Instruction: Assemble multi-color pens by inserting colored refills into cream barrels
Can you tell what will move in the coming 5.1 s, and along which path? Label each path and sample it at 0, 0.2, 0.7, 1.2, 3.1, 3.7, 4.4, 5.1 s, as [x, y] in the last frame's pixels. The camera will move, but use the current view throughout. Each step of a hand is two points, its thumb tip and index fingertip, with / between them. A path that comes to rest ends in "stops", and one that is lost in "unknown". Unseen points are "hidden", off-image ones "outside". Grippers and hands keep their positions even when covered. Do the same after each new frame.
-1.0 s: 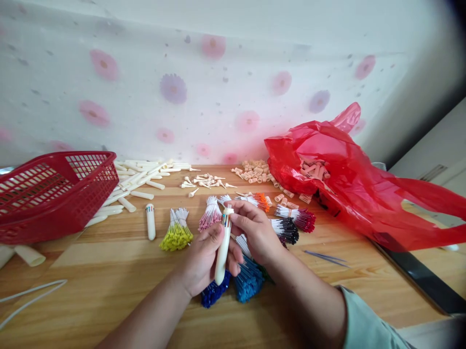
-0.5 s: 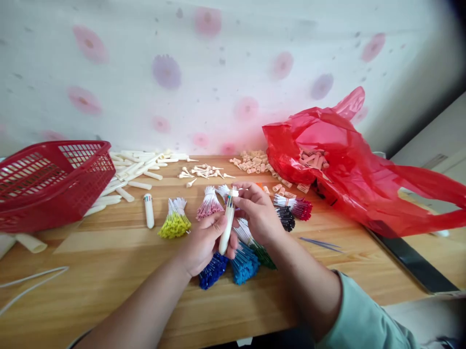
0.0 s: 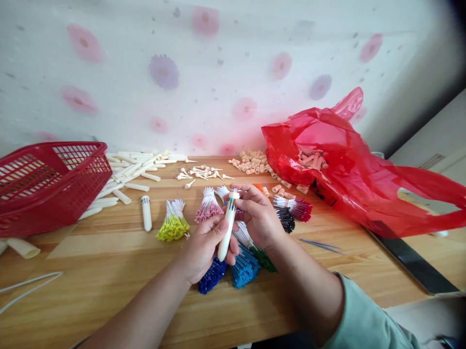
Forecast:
cream multi-color pen: [146, 213] [146, 213] [146, 213] [146, 213] [151, 216] [157, 206] [221, 214] [234, 219]
left hand: [230, 218]/[234, 230] [231, 219]/[234, 231] [228, 220]/[234, 233] [229, 221]/[238, 234] [149, 213]/[143, 225] [155, 207]/[152, 213] [218, 227]/[215, 229] [238, 233]/[236, 229]

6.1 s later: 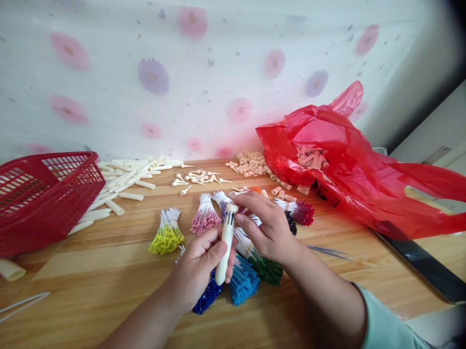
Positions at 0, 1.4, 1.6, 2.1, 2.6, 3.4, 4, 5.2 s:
cream multi-color pen: [225, 245] [224, 234] [224, 234] [225, 242] [225, 232] [220, 227] stops
left hand: [229, 242]/[234, 249] [229, 235]/[229, 238] [228, 234]/[229, 240] [229, 236]/[234, 240] [231, 239]/[226, 243] [228, 232]/[222, 238] [223, 237]/[216, 241] [221, 233]/[215, 235]
right hand: [239, 218]/[228, 201] [232, 218]/[230, 192] [242, 206]/[238, 190] [237, 207]/[236, 203] [232, 215]/[232, 201] [235, 218]/[234, 199] [230, 214]/[235, 204] [230, 215]/[231, 218]

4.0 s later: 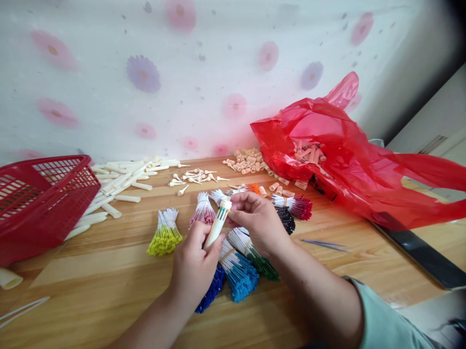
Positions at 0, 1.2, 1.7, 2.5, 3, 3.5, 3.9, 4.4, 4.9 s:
left hand: [221, 235]/[214, 240] [219, 232]/[213, 234] [217, 232]/[212, 240] [218, 225]/[211, 235] [221, 233]/[214, 239] [223, 230]/[221, 237] [228, 234]/[224, 240] [221, 230]/[223, 236] [223, 230]/[217, 243]
right hand: [226, 213]/[231, 203] [226, 214]/[228, 217] [228, 217]/[229, 219] [229, 213]/[229, 214] [229, 216]/[231, 219] [225, 216]/[226, 214] [228, 210]/[234, 213] [229, 213]/[222, 212] [229, 213]/[220, 211]

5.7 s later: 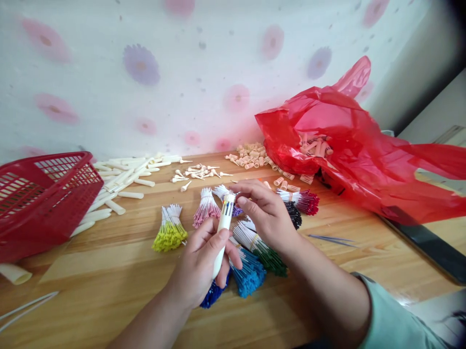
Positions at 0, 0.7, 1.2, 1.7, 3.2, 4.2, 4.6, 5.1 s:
cream multi-color pen: [222, 236] [220, 233] [217, 226] [221, 239] [222, 238] [221, 225] [217, 224] [222, 226]
left hand: [229, 227]/[231, 237] [232, 226]/[228, 232] [226, 225]/[222, 237] [229, 223]/[229, 235] [219, 222]/[235, 238] [231, 227]/[225, 238] [227, 227]/[219, 237] [227, 234]/[222, 240]
right hand: [240, 199]/[230, 192] [236, 207]/[229, 200] [232, 216]/[226, 218] [238, 200]/[228, 192] [235, 203]/[227, 192] [231, 217]/[228, 194] [227, 214]/[228, 200] [231, 213]/[235, 197]

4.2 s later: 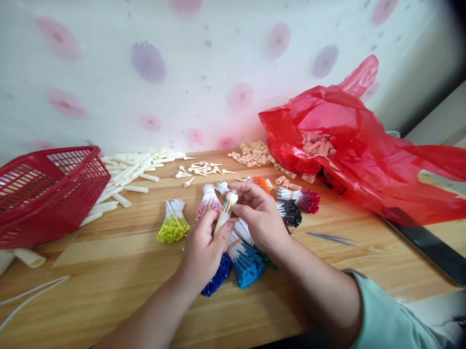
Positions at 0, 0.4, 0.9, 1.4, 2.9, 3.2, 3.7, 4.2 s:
cream multi-color pen: [223, 219] [219, 218] [224, 220] [210, 209] [229, 233] [226, 226] [231, 242] [227, 226]
left hand: [233, 221]/[226, 231] [228, 221]/[220, 231] [229, 228]/[224, 233] [220, 215]/[219, 222] [237, 235]/[241, 233] [228, 227]/[229, 227] [238, 241]/[240, 260] [229, 225]/[230, 226]
right hand: [232, 211]/[230, 189] [228, 208]/[230, 195] [232, 207]/[236, 193] [237, 209]/[241, 196] [233, 211]/[252, 225] [231, 207]/[251, 222] [238, 221]/[260, 237] [234, 200]/[252, 220]

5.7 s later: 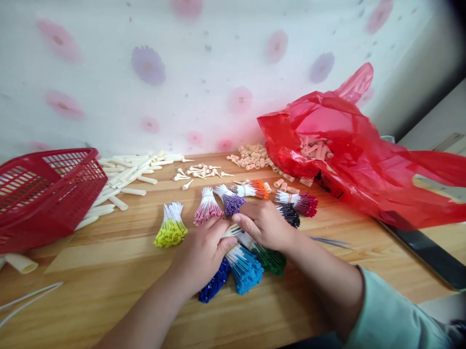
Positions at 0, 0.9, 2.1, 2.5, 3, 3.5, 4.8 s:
cream multi-color pen: [227, 235] [225, 229] [227, 236] [228, 241] [225, 230] [226, 231] [232, 248]
left hand: [234, 236]/[234, 237] [231, 229]/[233, 226] [234, 239]/[233, 246] [239, 243]/[236, 255] [233, 230]/[236, 225] [234, 232]/[236, 228] [239, 229]/[248, 232]
right hand: [233, 218]/[250, 231] [231, 208]/[252, 224] [237, 219]/[252, 232] [235, 221]/[257, 235] [230, 212]/[255, 225] [233, 213]/[254, 225] [236, 198]/[254, 214]

